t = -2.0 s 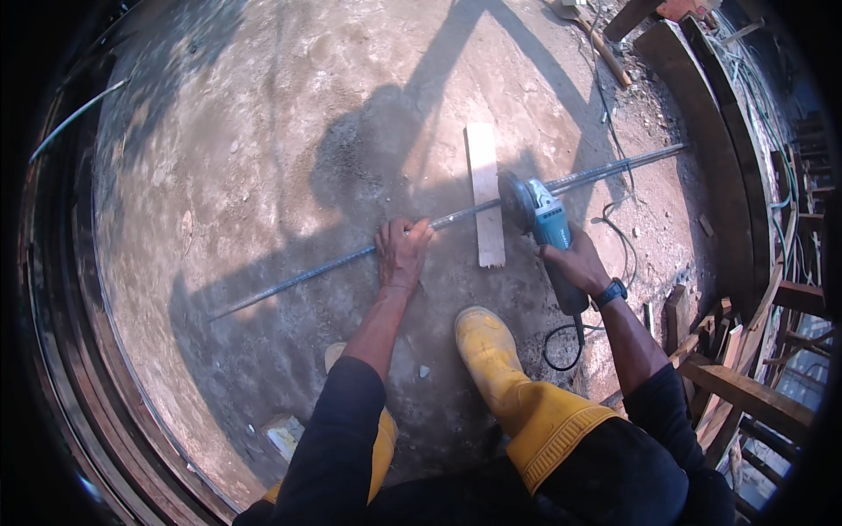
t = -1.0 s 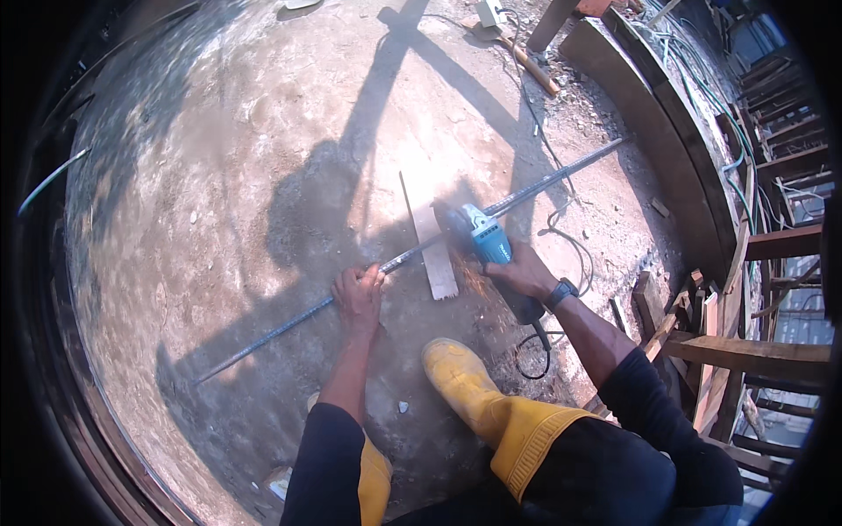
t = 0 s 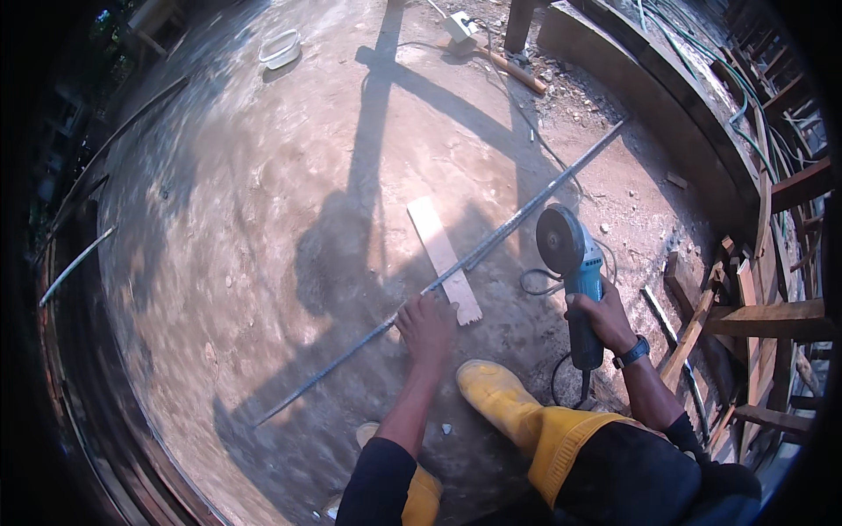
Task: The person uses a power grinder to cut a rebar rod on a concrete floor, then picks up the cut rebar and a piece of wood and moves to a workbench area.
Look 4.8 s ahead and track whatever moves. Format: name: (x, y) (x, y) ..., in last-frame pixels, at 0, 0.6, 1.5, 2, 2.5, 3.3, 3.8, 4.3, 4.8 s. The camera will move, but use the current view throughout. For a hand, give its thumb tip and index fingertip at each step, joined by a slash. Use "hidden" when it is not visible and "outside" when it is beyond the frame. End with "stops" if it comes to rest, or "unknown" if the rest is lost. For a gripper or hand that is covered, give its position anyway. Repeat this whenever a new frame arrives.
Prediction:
teal angle grinder: (581, 276) (563, 294) (557, 303) (565, 301) (574, 296) (575, 299) (572, 299) (550, 300) (542, 305)
long rebar rod: (424, 293) (412, 297) (412, 297) (412, 297) (412, 297) (412, 297) (415, 331) (404, 326) (414, 326)
small pale wooden plank: (443, 260) (436, 258) (424, 262) (426, 264) (441, 287) (448, 295) stops
left hand: (453, 310)/(424, 289) (469, 312)/(431, 296) (465, 310)/(450, 308) (468, 305)/(450, 315) (485, 326)/(467, 337) (462, 342)/(445, 339) (413, 340)/(394, 349) (422, 323)/(403, 330) (430, 323)/(410, 332)
right hand: (570, 296)/(573, 281) (552, 315)/(558, 297) (546, 325)/(552, 305) (554, 321)/(558, 301) (564, 318)/(567, 299) (566, 317)/(568, 301) (564, 320)/(566, 301) (542, 321)/(546, 298) (534, 330)/(540, 303)

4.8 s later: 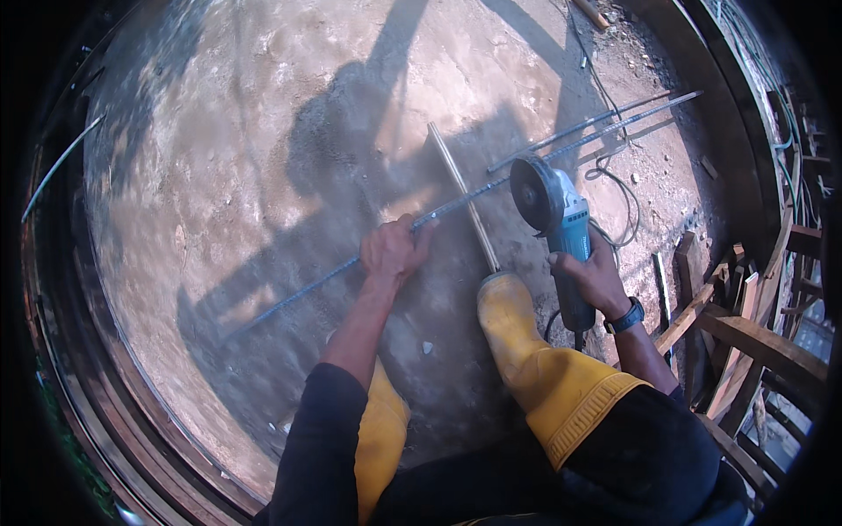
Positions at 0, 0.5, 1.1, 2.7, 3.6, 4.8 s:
teal angle grinder: (567, 234) (559, 219) (553, 216) (549, 205) (547, 204) (551, 215)
right hand: (555, 258)/(563, 232) (545, 246)/(556, 220) (540, 243)/(552, 215) (537, 232)/(553, 206) (535, 230)/(552, 203) (539, 240)/(554, 211)

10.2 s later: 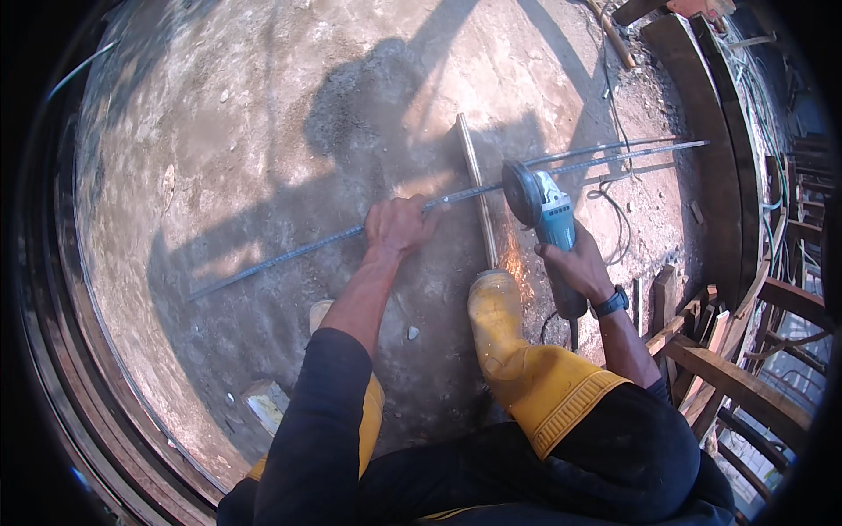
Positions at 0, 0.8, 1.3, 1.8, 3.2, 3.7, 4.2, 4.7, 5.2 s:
teal angle grinder: (554, 226) (555, 225) (553, 225) (552, 227) (552, 225) (566, 240) (575, 238) (621, 215) (619, 225)
long rebar rod: (416, 209) (414, 208) (414, 209) (416, 209) (401, 214) (352, 232) (363, 228) (354, 235) (356, 203)
left hand: (447, 208)/(418, 210) (446, 209)/(418, 210) (446, 209)/(417, 210) (444, 211)/(417, 209) (446, 210)/(416, 211) (444, 210)/(417, 210) (436, 211)/(408, 217) (427, 213)/(400, 218) (421, 195)/(399, 176)
right hand: (543, 248)/(554, 222) (543, 249)/(555, 222) (541, 248)/(553, 223) (541, 248)/(553, 223) (541, 248)/(553, 220) (554, 258)/(565, 240) (571, 250)/(584, 240) (639, 239)/(603, 218) (632, 246)/(602, 218)

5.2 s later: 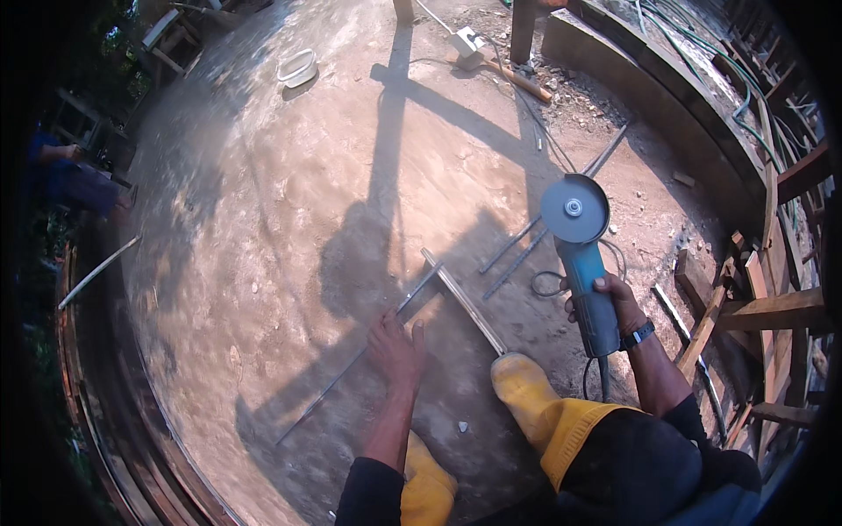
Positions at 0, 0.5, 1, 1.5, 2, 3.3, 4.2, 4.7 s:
teal angle grinder: (583, 267) (475, 259) (272, 194) (227, 260) (312, 208) (199, 89) (201, 9) (89, 65)
long rebar rod: (363, 352) (371, 336) (371, 336) (371, 336) (371, 336) (371, 336) hidden hidden
left hand: (418, 323)/(398, 315) (511, 301)/(495, 285) (310, 219)/(318, 219) (255, 304)/(273, 300) (506, 320)/(435, 333) (232, 25)/(238, 59) outside unknown
right hand: (598, 281)/(570, 268) (485, 265)/(477, 238) (519, 194)/(521, 201) (560, 266)/(568, 277) (684, 400)/(676, 418) (501, 63)/(513, 64) (551, 35)/(571, 49) outside

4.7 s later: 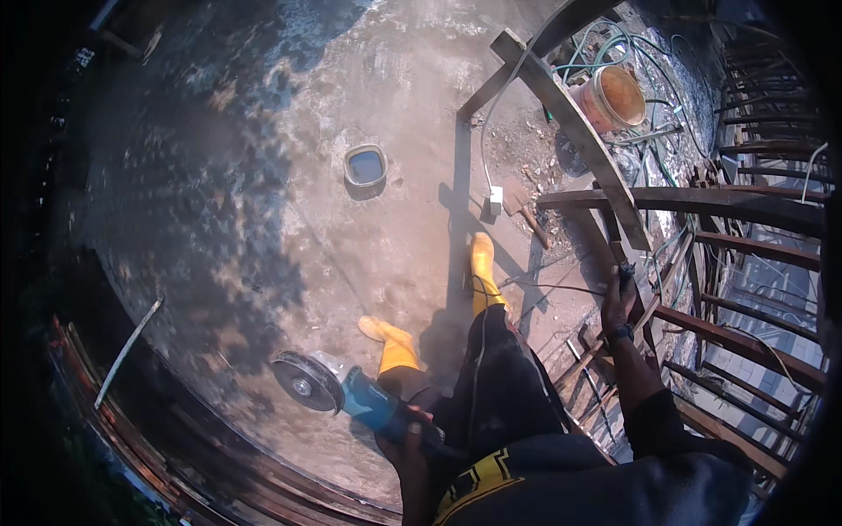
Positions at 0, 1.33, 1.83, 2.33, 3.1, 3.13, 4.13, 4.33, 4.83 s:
right hand: (616, 270)/(612, 268) (195, 115)/(227, 88) (75, 200)/(87, 202) unknown

